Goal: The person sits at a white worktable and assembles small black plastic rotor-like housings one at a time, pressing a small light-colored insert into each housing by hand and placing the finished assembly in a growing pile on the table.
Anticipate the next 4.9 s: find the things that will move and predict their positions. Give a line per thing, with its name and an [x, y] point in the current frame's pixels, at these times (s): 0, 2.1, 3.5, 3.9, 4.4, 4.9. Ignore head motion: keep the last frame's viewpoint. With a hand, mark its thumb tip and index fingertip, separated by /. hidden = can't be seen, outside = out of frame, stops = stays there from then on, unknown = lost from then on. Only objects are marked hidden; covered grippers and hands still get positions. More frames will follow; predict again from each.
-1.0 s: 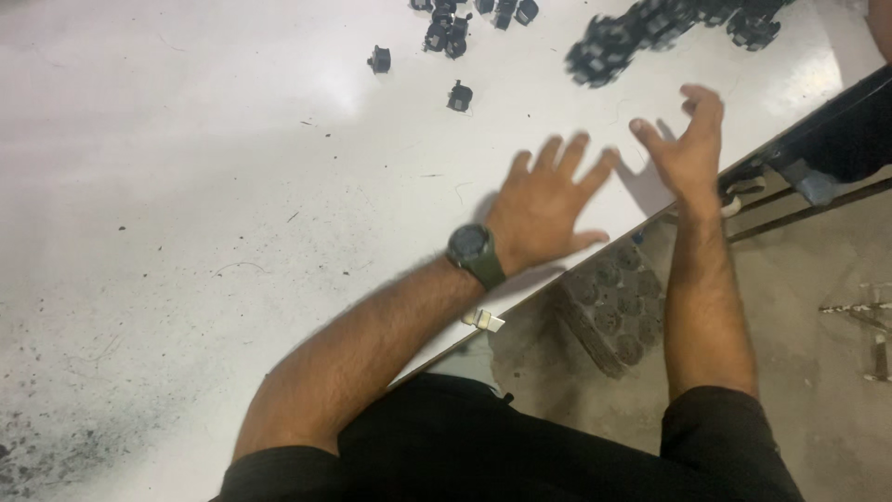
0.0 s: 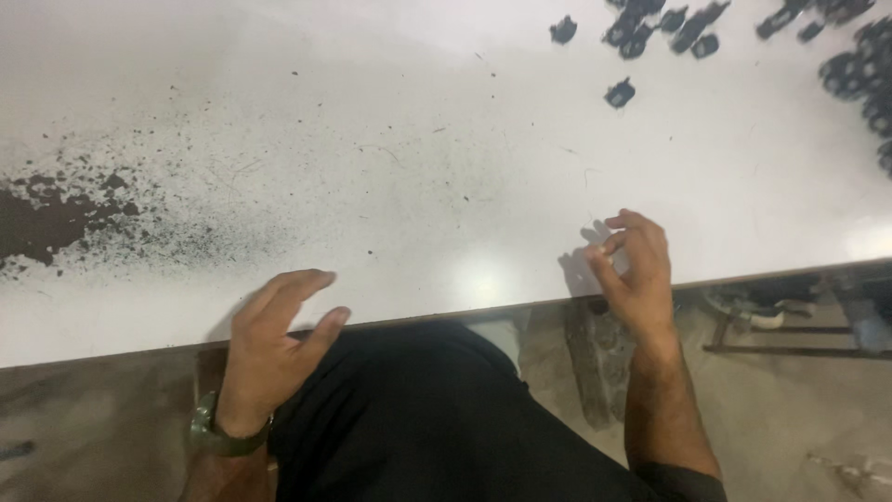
small blade knife with taped handle: hidden [449, 255] [462, 250] [468, 257] [468, 261] [479, 264]
left hand: [350, 308]/[334, 273] [352, 254]/[317, 221] [371, 249]/[332, 212] [384, 245]/[340, 209] [383, 247]/[342, 210] [376, 251]/[342, 212]
right hand: [584, 245]/[600, 243] [439, 260]/[432, 241] [457, 257]/[455, 250] [465, 262]/[463, 253] [468, 265]/[463, 254] [457, 270]/[458, 264]

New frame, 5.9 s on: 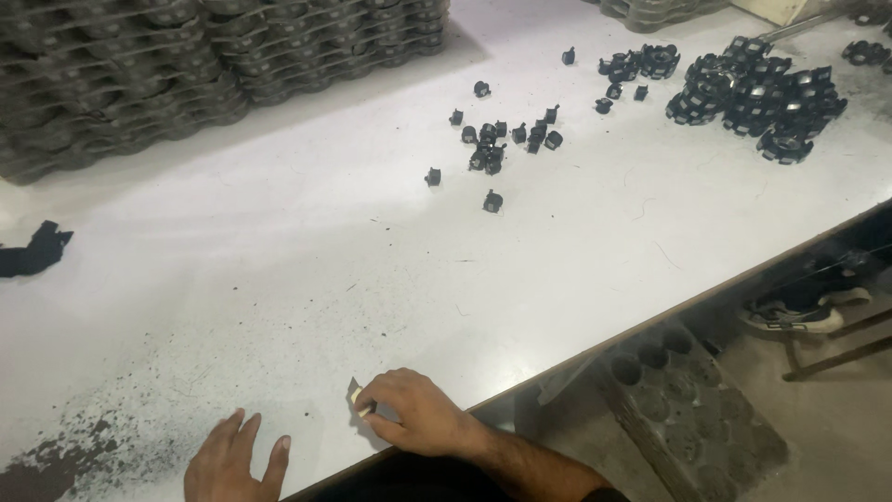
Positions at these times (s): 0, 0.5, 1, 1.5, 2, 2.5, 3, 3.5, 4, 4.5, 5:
small blade knife with taped handle: [360, 400] [383, 347] [361, 403] [360, 404] [360, 404] [361, 403] [360, 403] [361, 402] [363, 401] [364, 390] [364, 387]
right hand: [362, 420]/[354, 407] [449, 333]/[377, 343] [359, 442]/[360, 418] [360, 442]/[363, 420] [362, 441]/[364, 420] [363, 438]/[366, 418] [362, 438]/[366, 417] [360, 437]/[365, 413] [362, 435]/[365, 411] [368, 425]/[366, 398] [366, 423]/[367, 397]

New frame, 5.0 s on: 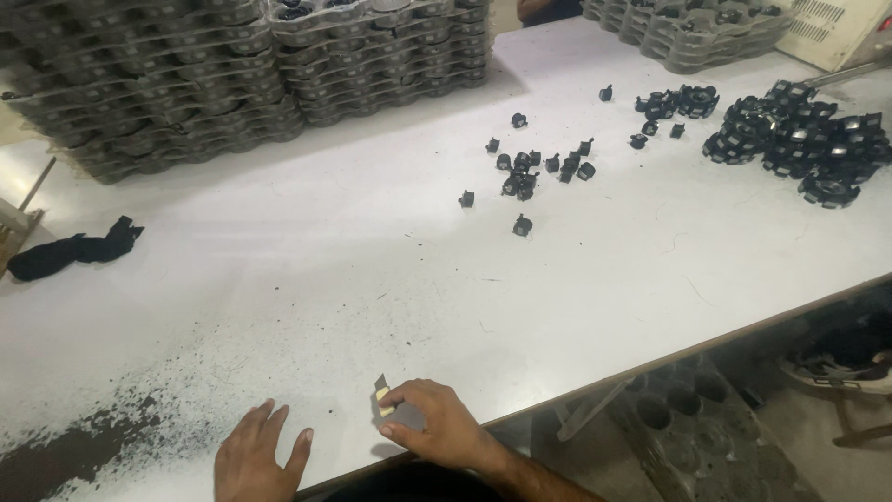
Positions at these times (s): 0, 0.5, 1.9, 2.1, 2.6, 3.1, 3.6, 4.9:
small blade knife with taped handle: [383, 396] [384, 393] [410, 411] [409, 406] [403, 402] [410, 407] [407, 395] [425, 371]
left hand: [315, 422]/[287, 392] [312, 422]/[284, 395] [314, 439]/[287, 414] [312, 439]/[285, 414] [313, 431]/[284, 409] [313, 432]/[284, 408] [314, 430]/[286, 406] [125, 374]/[72, 376]
right hand: [382, 431]/[385, 407] [383, 428]/[385, 404] [417, 403]/[418, 402] [414, 398]/[414, 394] [401, 409]/[405, 405] [407, 413]/[410, 406] [397, 408]/[405, 403] [421, 377]/[426, 369]

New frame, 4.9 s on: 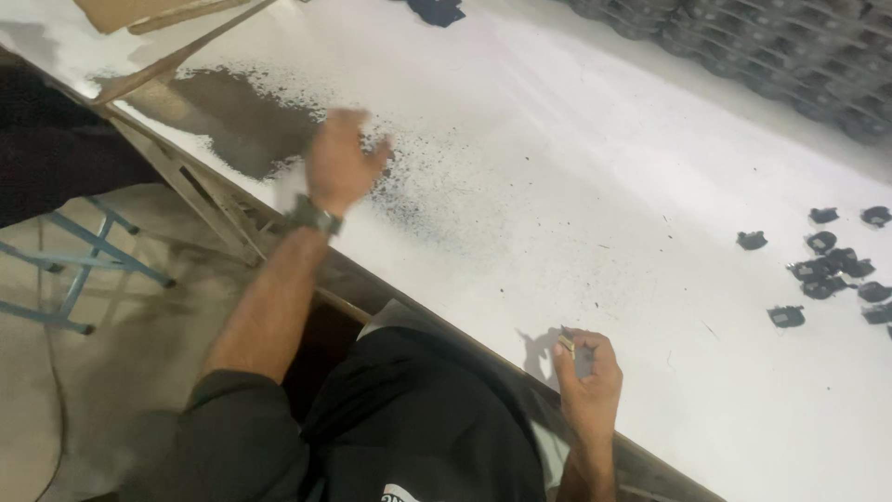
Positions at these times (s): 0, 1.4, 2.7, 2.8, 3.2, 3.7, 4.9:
small blade knife with taped handle: [569, 344] [530, 326] [515, 380] [515, 380] [504, 376] [508, 382] [537, 344]
small black plastic housing: hidden [516, 341] [517, 308] [518, 308] [521, 309] [514, 309] [508, 301]
left hand: [398, 137]/[370, 106] [478, 334]/[501, 320] [487, 357]/[493, 344] [487, 358]/[493, 345] [484, 358]/[487, 352] [482, 351]/[484, 344] [474, 340]/[508, 310]
right hand: [562, 345]/[570, 344] [497, 364]/[523, 331] [508, 376]/[522, 365] [507, 375]/[519, 365] [499, 374]/[508, 362] [503, 375]/[510, 370] [514, 371]/[519, 350]

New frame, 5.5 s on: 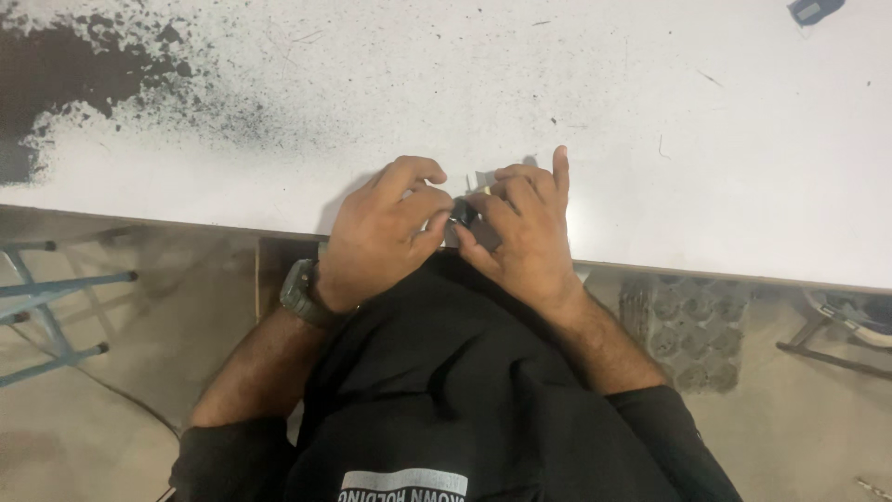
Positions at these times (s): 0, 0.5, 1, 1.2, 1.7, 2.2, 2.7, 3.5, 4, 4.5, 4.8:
small blade knife with taped handle: [482, 191] [478, 191] [488, 238] [483, 239] [509, 226] [610, 149] [545, 165] [507, 189] [505, 235] [500, 242] [498, 243]
small black plastic housing: [461, 212] [459, 213] [473, 207] [477, 206] [501, 188] outside stops
small black plastic housing: hidden outside outside outside outside outside [397, 143] [491, 208] [480, 206] stops
left hand: [444, 219]/[445, 207] [444, 215]/[444, 205] [449, 218]/[436, 215] [451, 221]/[437, 216] [463, 212]/[453, 203] unknown
right hand: [460, 232]/[471, 202] [459, 233]/[470, 208] [482, 234]/[484, 221] [479, 240]/[482, 227] [510, 213]/[508, 200] [611, 155]/[623, 139] [544, 192]/[536, 174] [477, 228]/[500, 201] [498, 236]/[509, 219] [487, 237]/[492, 225] [487, 237]/[493, 227]

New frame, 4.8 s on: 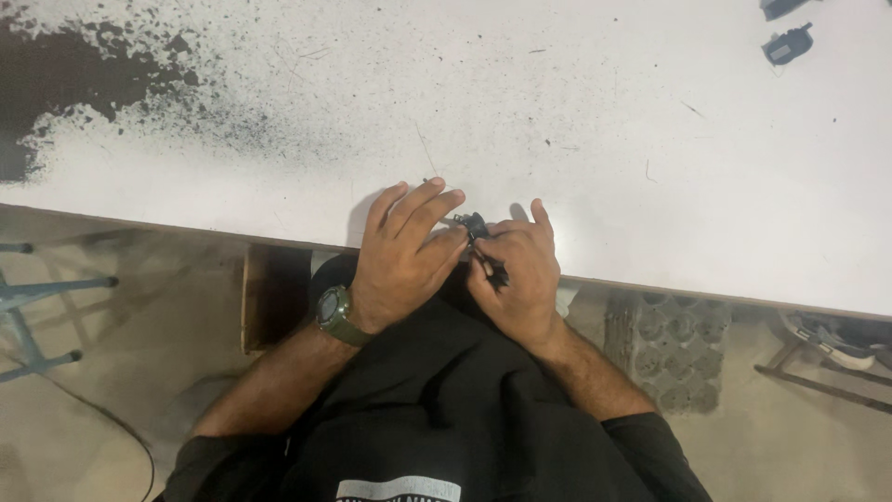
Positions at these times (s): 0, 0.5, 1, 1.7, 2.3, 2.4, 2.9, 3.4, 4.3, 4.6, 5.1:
small blade knife with taped handle: [486, 261] [478, 259] [482, 252] [481, 218] [465, 211] [472, 212] [496, 263] [485, 256] [513, 210] [489, 207] [500, 217]
small black plastic housing: [471, 227] [467, 220] [470, 217] [462, 226] [451, 234] [451, 235] [463, 230] [475, 226] [802, 43] stops
small black plastic housing: hidden hidden hidden [82, 91] [82, 91] [82, 91] [82, 91] [82, 91] [299, 166] [457, 233] [480, 242]
left hand: [460, 245]/[459, 236] [449, 241]/[449, 230] [448, 239]/[448, 230] [439, 242]/[437, 231] [446, 244]/[444, 228] [441, 239]/[435, 226] [450, 239]/[441, 234] [456, 241]/[446, 236] [306, 177]/[296, 158] [446, 251]/[445, 232] [458, 260]/[460, 253]
right hand: [476, 255]/[482, 245] [476, 254]/[475, 253] [479, 247]/[476, 238] [463, 245]/[478, 219] [455, 258]/[466, 224] [459, 259]/[468, 223] [483, 257]/[486, 242] [479, 257]/[481, 247] [532, 230]/[523, 215] [463, 268]/[478, 220] [471, 258]/[490, 229]

